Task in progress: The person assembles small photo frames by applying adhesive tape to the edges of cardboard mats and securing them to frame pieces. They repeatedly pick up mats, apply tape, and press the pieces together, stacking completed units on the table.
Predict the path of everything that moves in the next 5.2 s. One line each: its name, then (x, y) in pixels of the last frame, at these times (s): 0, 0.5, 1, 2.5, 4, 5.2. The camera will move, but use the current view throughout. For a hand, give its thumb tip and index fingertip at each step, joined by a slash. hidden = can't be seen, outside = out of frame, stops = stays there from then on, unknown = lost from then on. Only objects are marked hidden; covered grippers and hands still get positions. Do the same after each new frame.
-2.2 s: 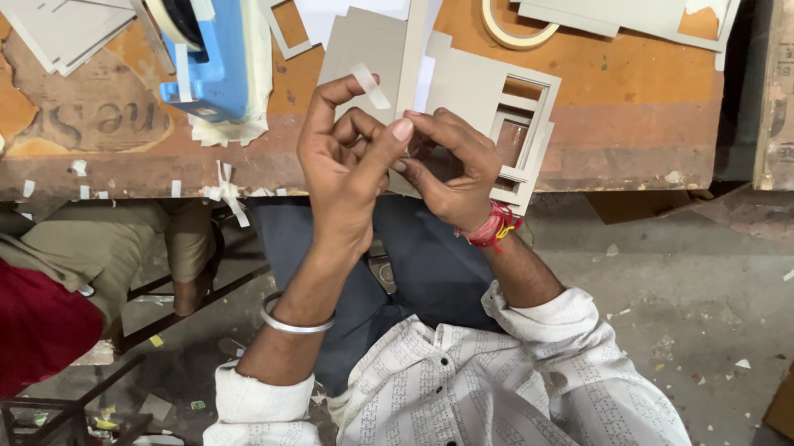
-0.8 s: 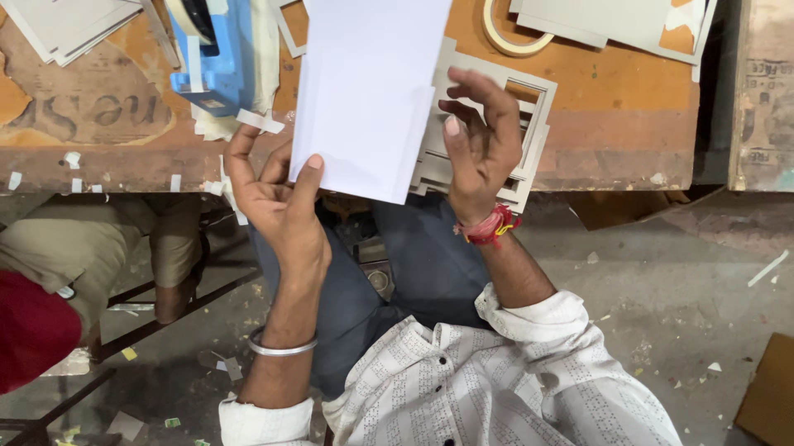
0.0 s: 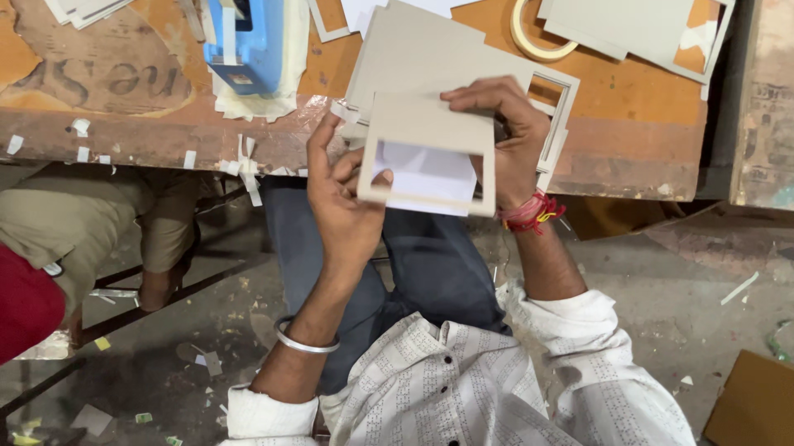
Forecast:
folded grey cardboard window frame with white inside: (428, 155) (444, 118) (442, 120) (422, 99) (410, 101) (413, 106)
short strip of masking tape: (344, 111) (355, 74) (397, 143) (322, 128) stops
left hand: (390, 171)/(332, 113) (407, 138)/(341, 76) (423, 173)/(387, 132) (390, 156)/(307, 130) (379, 151)/(302, 123) (378, 152)/(301, 125)
right hand: (444, 124)/(455, 104) (470, 79)/(469, 69) (473, 85)/(463, 66) (421, 161)/(424, 147) (409, 160)/(421, 106) (407, 161)/(399, 101)

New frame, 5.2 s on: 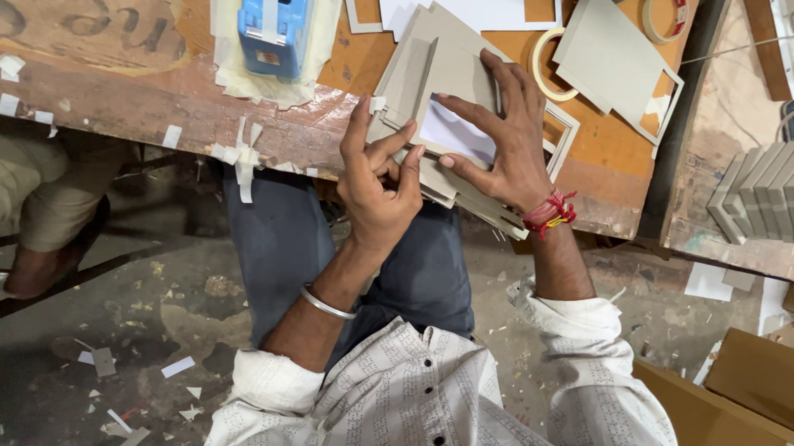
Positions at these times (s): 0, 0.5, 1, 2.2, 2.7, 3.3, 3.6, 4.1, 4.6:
folded grey cardboard window frame with white inside: (465, 109) (456, 126) (458, 133) (445, 146) (436, 198) (462, 126) (462, 121) stops
short strip of masking tape: (377, 104) (353, 125) (406, 190) hidden (421, 253) (426, 86) (424, 75) stops
left hand: (416, 145)/(360, 99) (400, 163)/(343, 118) (413, 192)/(402, 172) (396, 183)/(367, 136) (390, 193)/(354, 144) (418, 136)/(385, 83) (431, 174)/(428, 131) (428, 166)/(426, 145) (422, 164)/(423, 148)
right hand: (438, 161)/(442, 101) (427, 182)/(435, 124) (430, 186)/(441, 129) (426, 206)/(431, 139) (433, 268)/(431, 183) (446, 214)/(511, 134) (452, 189)/(474, 78) (450, 178)/(456, 107) (447, 178)/(455, 116)

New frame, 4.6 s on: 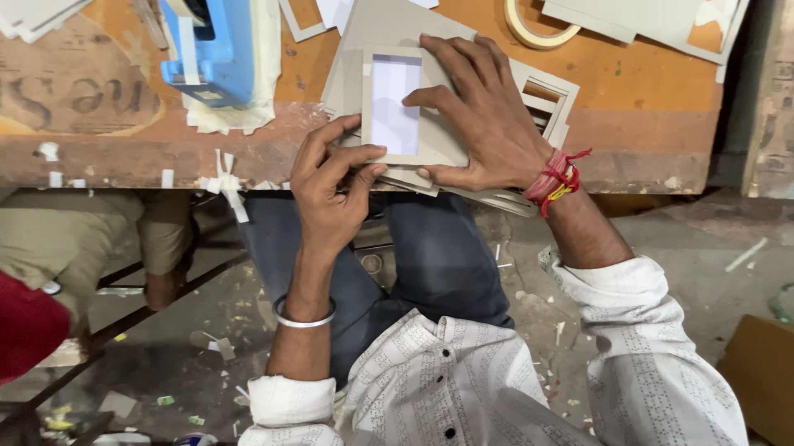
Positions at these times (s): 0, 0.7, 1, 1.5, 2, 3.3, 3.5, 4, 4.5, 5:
folded grey cardboard window frame with white inside: (416, 107) (420, 103) (420, 108) (421, 105) (413, 110) (408, 114) (413, 113) (416, 118) (409, 206) (391, 220)
longer strip of masking tape: hidden hidden hidden (180, 27) (186, 43) (355, 134) (360, 132) (351, 142) (336, 230) (369, 220)
left hand: (385, 162)/(379, 146) (368, 159)/(353, 129) (165, 33)/(132, 5) (185, 70)/(190, 83) (173, 26)/outside (417, 163)/(356, 131) (419, 163)/(354, 126) (411, 180)/(344, 145) (409, 237)/(318, 213) (410, 245)/(314, 198)
right hand: (422, 169)/(415, 99) (435, 170)/(434, 111) (439, 173)/(437, 115) (437, 174)/(438, 117) (431, 175)/(431, 116) (432, 180)/(426, 123) (432, 178)/(425, 121) (443, 183)/(419, 124) (462, 279)/(422, 212) (447, 292)/(410, 225)

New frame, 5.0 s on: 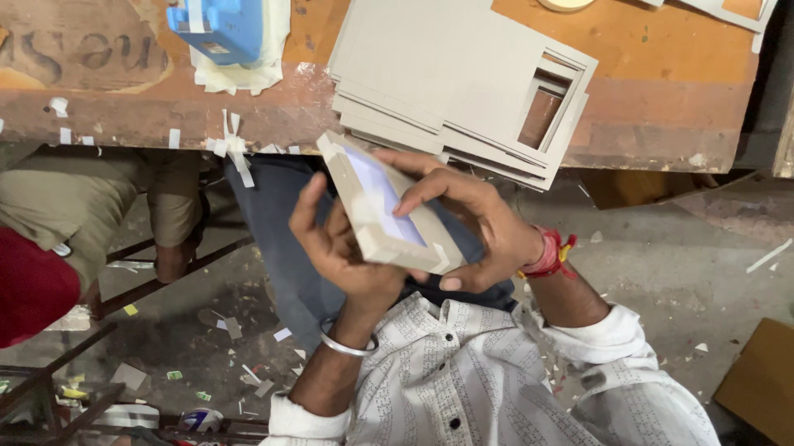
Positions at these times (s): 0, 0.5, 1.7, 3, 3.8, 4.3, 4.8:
folded grey cardboard window frame with white inside: (390, 208) (393, 147) (399, 75) (422, 66) (408, 71) (400, 77) (406, 58)
longer strip of masking tape: (366, 208) (356, 144) (468, 82) (456, 17) (328, 84) (319, 99) (323, 108)
left hand: (409, 234)/(312, 185) (382, 211)/(293, 176) (331, 118)/(354, 99) (466, 47)/(452, 41) (334, 98)/(332, 92) (329, 111)/(329, 106) (333, 117)/(334, 110)
right hand: (445, 284)/(408, 214) (391, 257)/(438, 167) (436, 199)/(496, 134) (430, 142)/(514, 23) (425, 150)/(457, 48) (426, 153)/(454, 33) (406, 140)/(423, 39)

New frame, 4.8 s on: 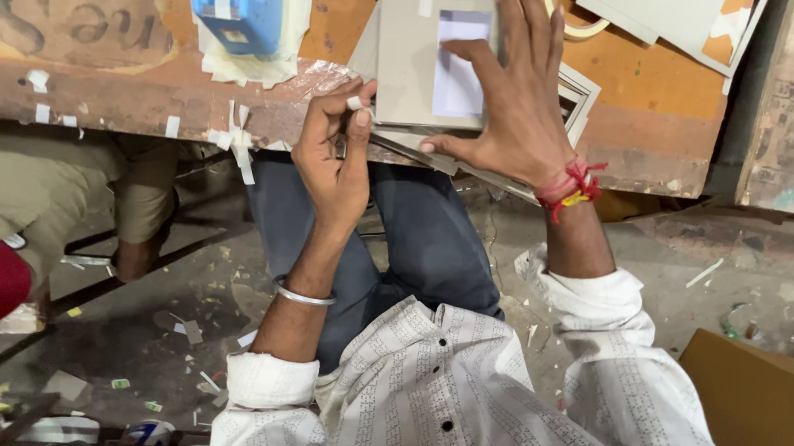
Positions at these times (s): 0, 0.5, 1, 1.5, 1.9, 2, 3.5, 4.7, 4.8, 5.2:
folded grey cardboard window frame with white inside: (437, 64) (440, 76) (450, 74) (454, 77) (453, 76) (443, 74) (450, 202) (567, 28) outside outside
longer strip of masking tape: (355, 103) (351, 106) (411, 108) (418, 126) hidden hidden hidden hidden hidden hidden
left hand: (365, 112)/(363, 106) (364, 116)/(366, 108) (411, 122)/(418, 116) (411, 145)/(426, 134) (417, 133)/(412, 125) (427, 135)/(419, 126) (451, 285)/(362, 242) (385, 225)/(376, 190) (384, 225)/(374, 192) (397, 221)/(393, 181)
right hand: (425, 144)/(456, 49) (435, 139)/(478, 14) (438, 139)/(486, 14) (444, 140)/(496, 20) (448, 138)/(483, 27) (448, 139)/(481, 28) (449, 287)/(465, 157) (552, 126)/(573, 118) (577, 112)/(601, 105) unknown

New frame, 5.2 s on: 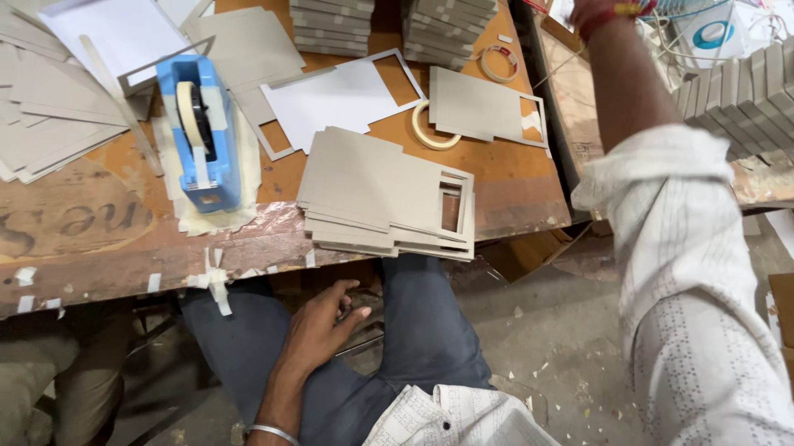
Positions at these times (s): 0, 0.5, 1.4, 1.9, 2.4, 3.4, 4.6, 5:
folded grey cardboard window frame with white inside: (477, 89) (515, 39) hidden hidden hidden hidden hidden hidden
grey cardboard blank with window cutout: (387, 185) (387, 185) (387, 185) (387, 185) (397, 195) (387, 276) (398, 308) (424, 324)
left hand: (368, 313)/(355, 284) (351, 317)/(334, 294) (370, 399)/(370, 381) (377, 404)/(374, 372) (378, 398)/(375, 366) (335, 301)/(341, 306) (359, 302)/(360, 291) (403, 336)/(405, 348)

